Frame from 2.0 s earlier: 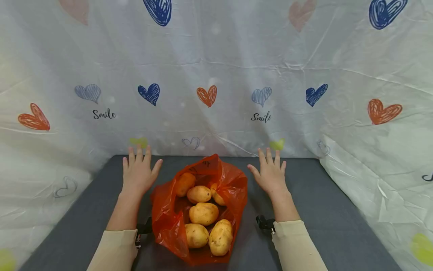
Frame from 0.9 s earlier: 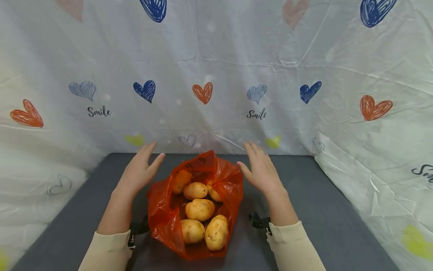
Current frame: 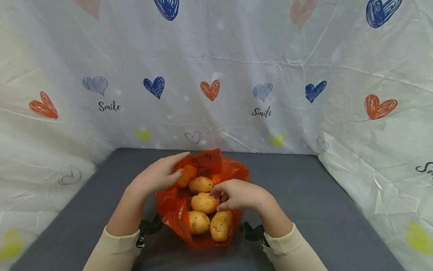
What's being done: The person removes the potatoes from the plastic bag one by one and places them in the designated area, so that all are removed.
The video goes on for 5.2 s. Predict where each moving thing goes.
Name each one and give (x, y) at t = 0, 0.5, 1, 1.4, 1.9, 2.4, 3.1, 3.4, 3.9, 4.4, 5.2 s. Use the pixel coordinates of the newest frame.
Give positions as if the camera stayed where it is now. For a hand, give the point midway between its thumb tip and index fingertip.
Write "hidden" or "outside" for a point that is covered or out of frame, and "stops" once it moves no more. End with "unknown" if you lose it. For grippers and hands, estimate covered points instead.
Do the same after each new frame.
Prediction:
yellow potato: (221, 225) (220, 225) (220, 213) (219, 189) (239, 166) (261, 159) (260, 166) (256, 172) (255, 178) stops
right hand: (213, 205) (221, 222) (221, 212) (220, 188) (240, 166) (263, 161) (263, 168) (258, 174) (256, 180) (257, 177) (241, 167)

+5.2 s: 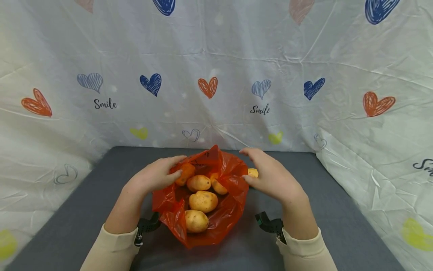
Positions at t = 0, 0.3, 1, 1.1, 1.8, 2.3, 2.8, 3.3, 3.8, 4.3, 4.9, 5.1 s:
yellow potato: (196, 221) (196, 221) (196, 221) (196, 221) (195, 220) (195, 220) (200, 207) (216, 188) (234, 167) (248, 156) (271, 157) (272, 160)
right hand: (239, 165) (219, 180) (196, 214) (197, 217) (196, 225) (197, 224) (202, 208) (219, 188) (237, 168) (248, 156) (271, 156) (272, 159)

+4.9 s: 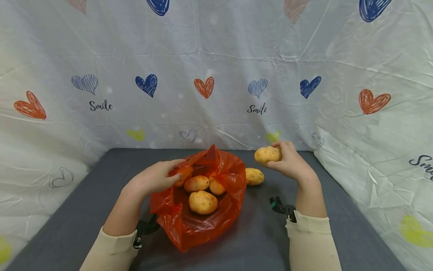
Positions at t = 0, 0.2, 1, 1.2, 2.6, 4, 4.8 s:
yellow potato: (269, 156) (270, 159) (276, 175) (275, 177) stops
right hand: (268, 155) (270, 158) (277, 172) (276, 175) (223, 164) (200, 203) (200, 204)

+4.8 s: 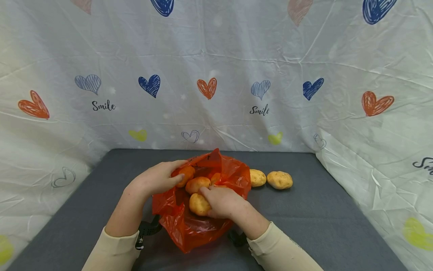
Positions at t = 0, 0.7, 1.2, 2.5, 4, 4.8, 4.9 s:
yellow potato: (201, 204) (202, 197) (208, 179) (205, 224) (200, 222) (238, 175) (241, 174)
right hand: (202, 205) (203, 198) (205, 184) (229, 167) (201, 220) (241, 176) (243, 175)

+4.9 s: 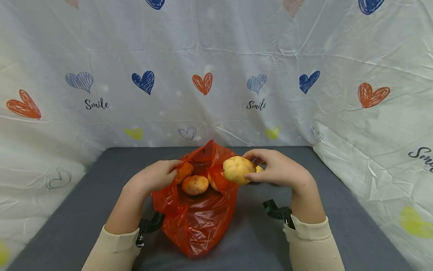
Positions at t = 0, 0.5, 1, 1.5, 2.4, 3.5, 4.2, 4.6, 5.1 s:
yellow potato: (239, 170) (247, 170) (256, 171) (262, 171) (255, 188) (253, 191) stops
right hand: (241, 170) (250, 171) (258, 170) (263, 172) (256, 186) (241, 168) (201, 184) (195, 189) (198, 193)

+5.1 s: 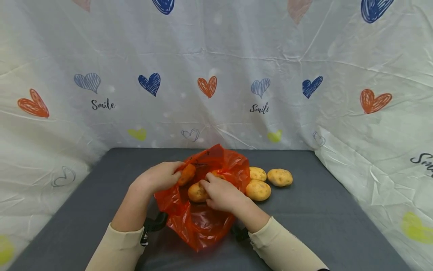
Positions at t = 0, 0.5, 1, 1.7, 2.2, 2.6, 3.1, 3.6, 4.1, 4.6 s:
yellow potato: (199, 193) (201, 196) (202, 199) (201, 202) (201, 197) (213, 188) (229, 190) (259, 171) (287, 181) (288, 194)
right hand: (202, 194) (205, 193) (206, 195) (203, 203) (203, 197) (213, 191) (230, 191) (261, 174) (288, 182) (288, 193)

